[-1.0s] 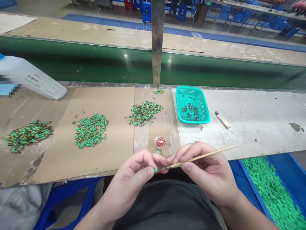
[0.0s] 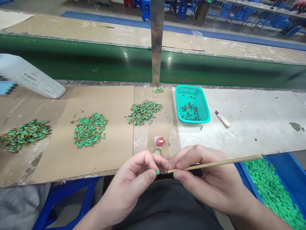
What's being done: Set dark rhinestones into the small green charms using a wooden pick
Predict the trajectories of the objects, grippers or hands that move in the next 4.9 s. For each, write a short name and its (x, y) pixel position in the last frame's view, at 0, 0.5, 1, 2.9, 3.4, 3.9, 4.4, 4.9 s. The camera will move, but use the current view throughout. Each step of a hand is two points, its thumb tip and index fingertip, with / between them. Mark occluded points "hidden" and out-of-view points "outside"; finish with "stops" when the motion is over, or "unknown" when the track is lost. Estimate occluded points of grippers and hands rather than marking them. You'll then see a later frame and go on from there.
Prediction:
long wooden pick: (212, 164) (212, 161) (211, 160) (188, 105) (195, 175) (194, 181) (193, 182) (196, 175)
small green charm: (157, 172) (158, 173) (157, 173) (145, 162) (159, 177) (158, 178) (160, 174) (161, 171)
left hand: (161, 168)/(157, 177) (159, 168)/(156, 176) (158, 168)/(156, 176) (146, 155)/(141, 167) (160, 173)/(158, 184) (163, 175)/(156, 186) (165, 170)/(153, 184) (162, 166)/(159, 179)
right hand: (172, 176)/(180, 177) (175, 172)/(182, 172) (175, 173)/(182, 174) (180, 105)/(181, 101) (166, 174)/(167, 183) (164, 175)/(163, 188) (169, 174)/(162, 183) (166, 172)/(166, 180)

